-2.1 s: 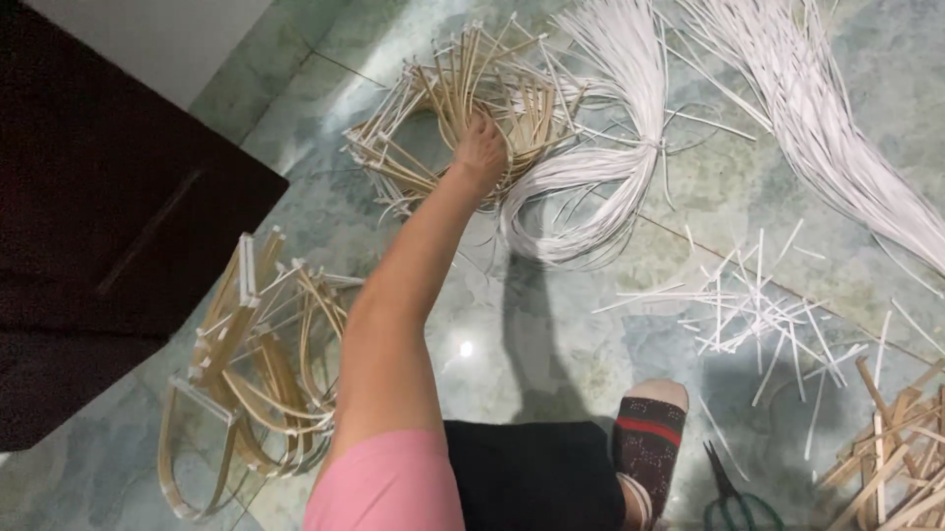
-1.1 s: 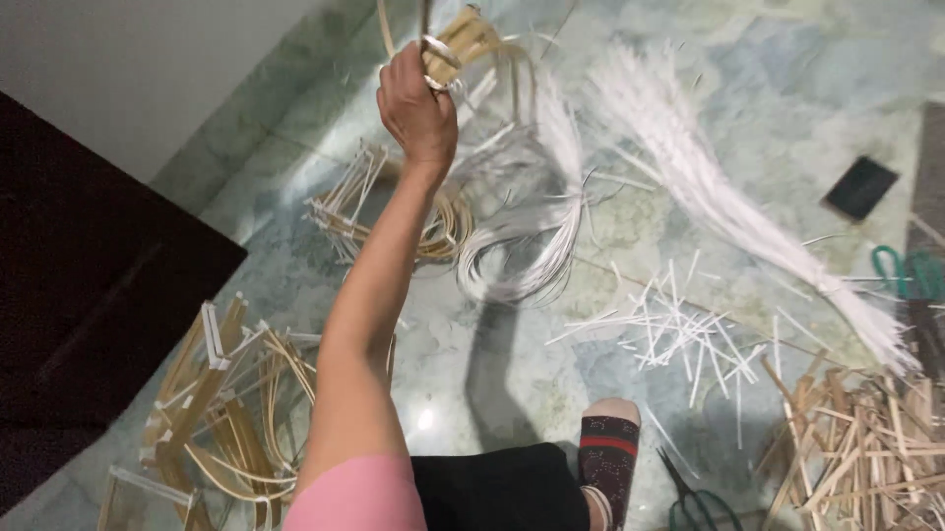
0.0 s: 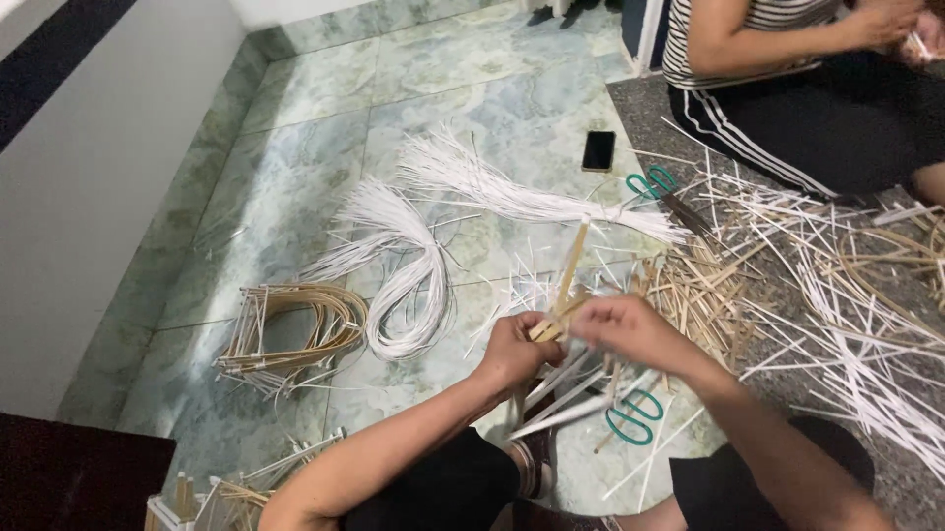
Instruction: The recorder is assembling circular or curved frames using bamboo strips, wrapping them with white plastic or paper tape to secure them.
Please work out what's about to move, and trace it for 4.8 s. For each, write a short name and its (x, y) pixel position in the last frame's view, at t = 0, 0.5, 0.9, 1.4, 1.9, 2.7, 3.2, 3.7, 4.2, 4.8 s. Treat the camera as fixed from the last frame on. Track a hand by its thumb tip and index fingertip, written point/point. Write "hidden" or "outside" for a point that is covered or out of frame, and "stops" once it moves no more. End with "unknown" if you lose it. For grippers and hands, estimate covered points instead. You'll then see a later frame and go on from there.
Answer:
bundle of curved bamboo frames with white tape: (558, 336) (564, 339) (594, 361) (595, 368) (582, 345) (682, 347) (692, 355) (657, 375) (642, 385) (614, 419)
left hand: (564, 350)/(562, 327) (562, 339)/(561, 317) (592, 366)/(598, 340) (589, 369)/(598, 347) (567, 324)/(567, 317) (640, 446)/(655, 413) (613, 349)/(617, 293) (646, 384)/(659, 340) (645, 387)/(662, 366) (644, 394)/(661, 385)
right hand: (590, 313)/(582, 323) (674, 389)/(660, 357) (599, 347)/(606, 341) (608, 352)/(595, 338) outside (680, 357)/(669, 332) (679, 401)/(671, 369) (642, 423)/(641, 396) (630, 472)/(628, 447) (700, 346)/(671, 318)

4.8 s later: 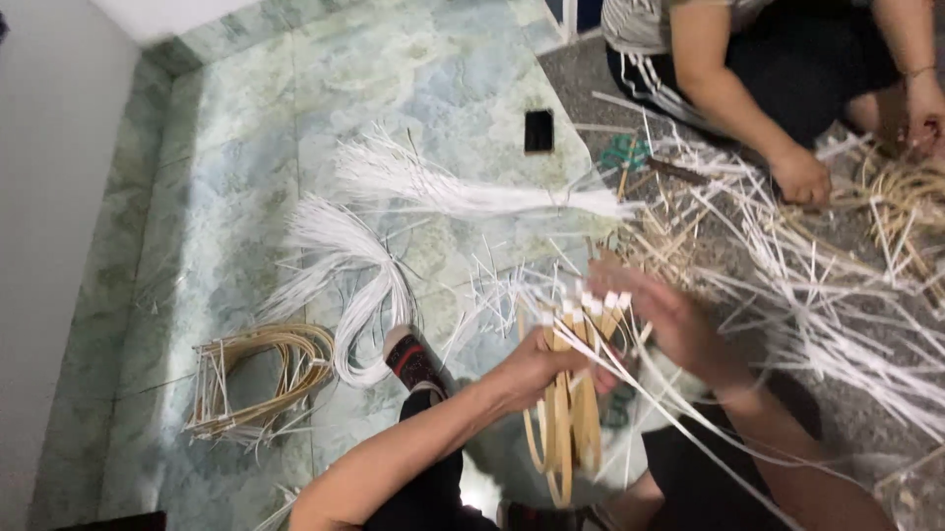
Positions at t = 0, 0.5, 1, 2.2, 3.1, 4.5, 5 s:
bundle of curved bamboo frames with white tape: (569, 383) (522, 314) (495, 302) (548, 355) (542, 339) (551, 359) (555, 367)
green-handled scissors: (616, 406) (594, 392) (636, 453) (631, 366) (622, 369) (630, 365) (626, 373)
left hand: (592, 356)/(608, 345) (536, 310)/(544, 296) (516, 310)/(518, 309) (546, 347)/(558, 325) (547, 344)/(553, 315) (557, 342)/(569, 328) (562, 349)/(575, 340)
right hand: (634, 302)/(605, 279) (610, 411)/(611, 387) (645, 471)/(637, 461) (643, 365)/(607, 385) (655, 370)/(588, 373) (658, 374)/(613, 389) (622, 364)/(597, 382)

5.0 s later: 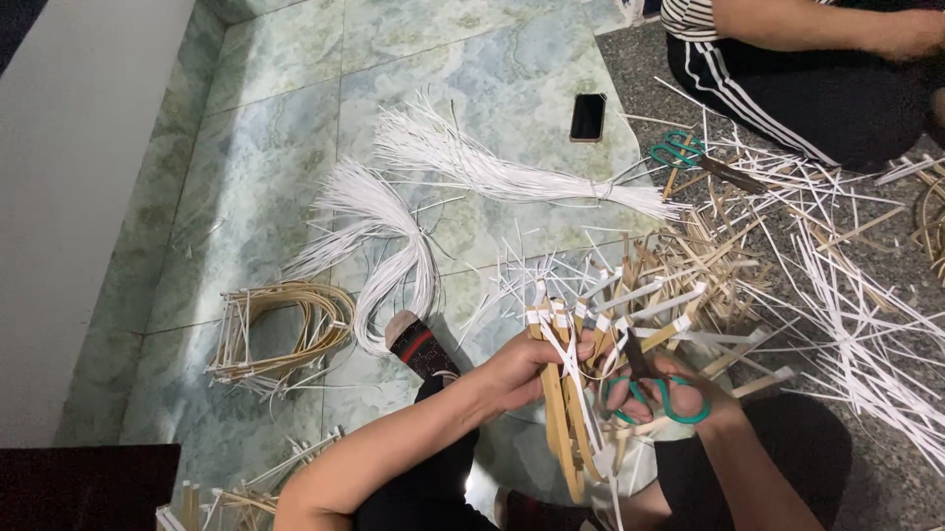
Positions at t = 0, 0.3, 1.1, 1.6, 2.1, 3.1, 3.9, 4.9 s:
bundle of curved bamboo frames with white tape: (573, 369) (567, 366) (568, 348) (538, 313) (519, 297) (518, 293) (525, 289) (538, 304)
green-handled scissors: (647, 383) (646, 381) (639, 378) (651, 398) (601, 364) (609, 369) (599, 375) (608, 380)
left hand: (582, 352)/(596, 343) (577, 347)/(592, 337) (584, 345)/(590, 314) (544, 315)/(545, 293) (548, 310)/(547, 292) (543, 310)/(545, 292) (552, 310)/(551, 290) (561, 336)/(564, 321)
right hand: (643, 373)/(613, 388) (670, 378)/(612, 396) (681, 379)/(611, 392) (641, 386)/(608, 397) (597, 345)/(571, 374) (600, 353)/(578, 376) (588, 365)/(573, 385) (595, 393)/(587, 390)

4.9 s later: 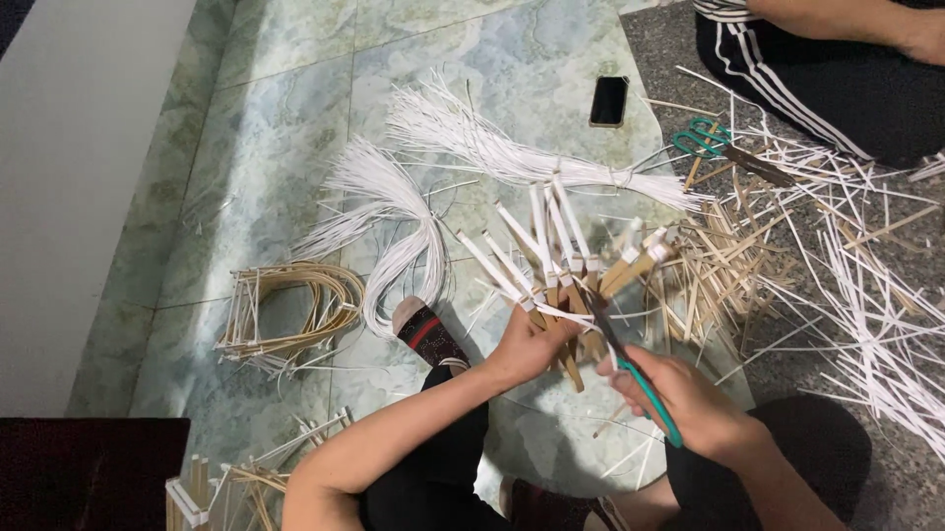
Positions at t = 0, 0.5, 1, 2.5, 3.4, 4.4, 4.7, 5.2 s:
bundle of curved bamboo frames with white tape: (558, 288) (537, 284) (552, 294) (538, 298) (542, 273) (535, 280) stops
green-handled scissors: (628, 369) (608, 390) (607, 386) (623, 421) (641, 397) (646, 397) (618, 400) (610, 396)
left hand: (581, 322)/(584, 306) (577, 319)/(583, 313) (596, 346)/(596, 341) (562, 301)/(569, 285) (561, 347)/(590, 313) (555, 342)/(579, 308) (555, 337)/(572, 298) (557, 337)/(567, 302)
right hand: (613, 381)/(604, 377) (596, 400)/(584, 397) (589, 395)/(585, 390) (618, 420)/(595, 426) (633, 416)/(618, 404) (631, 425)/(624, 414) (607, 398)/(581, 407) (602, 403)/(584, 411)

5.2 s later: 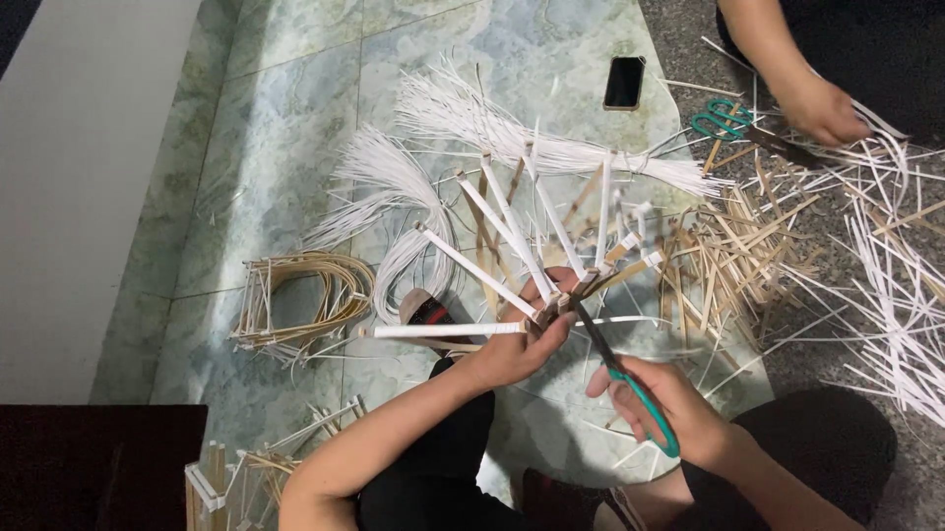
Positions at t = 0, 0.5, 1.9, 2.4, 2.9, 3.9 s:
bundle of curved bamboo frames with white tape: (539, 265) (556, 275) (549, 307) (538, 308) (421, 288) (453, 288)
green-handled scissors: (623, 381) (612, 397) (620, 425) (620, 425) (620, 425) (660, 293)
left hand: (568, 322)/(577, 286) (578, 340)/(599, 303) (558, 311)/(571, 295) (545, 299)/(555, 290) (419, 257)/(415, 246) (448, 261)/(456, 249)
right hand: (614, 388)/(596, 396) (601, 405)/(584, 405) (609, 348)/(601, 338) (566, 337)/(556, 328) (676, 282)/(673, 274) (608, 309)/(598, 286)

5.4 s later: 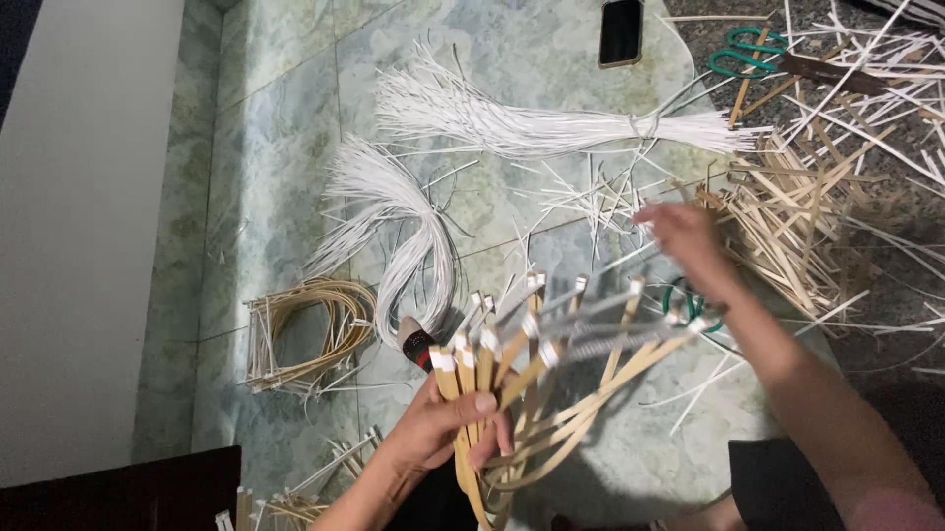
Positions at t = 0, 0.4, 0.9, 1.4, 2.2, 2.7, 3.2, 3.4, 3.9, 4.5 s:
bundle of curved bamboo frames with white tape: (509, 391) (495, 368) (553, 365) (553, 361) (567, 340) (584, 338) (581, 325) (581, 322) (572, 323) (568, 319)
left hand: (489, 397)/(510, 386) (490, 345)/(513, 336) (510, 310)/(547, 297) (566, 366)/(577, 349) (586, 372)/(587, 335) (583, 370)/(577, 312) (582, 372)/(584, 334) (585, 379)/(588, 342) stops
right hand: (645, 226)/(631, 225) (667, 228)/(661, 192) (566, 421)/(531, 398) (605, 362)/(582, 337) (604, 381)/(593, 337) (620, 361)/(611, 331) (615, 366)/(608, 335) (608, 375)/(600, 344) (607, 371)/(601, 351) (607, 373)/(601, 356)

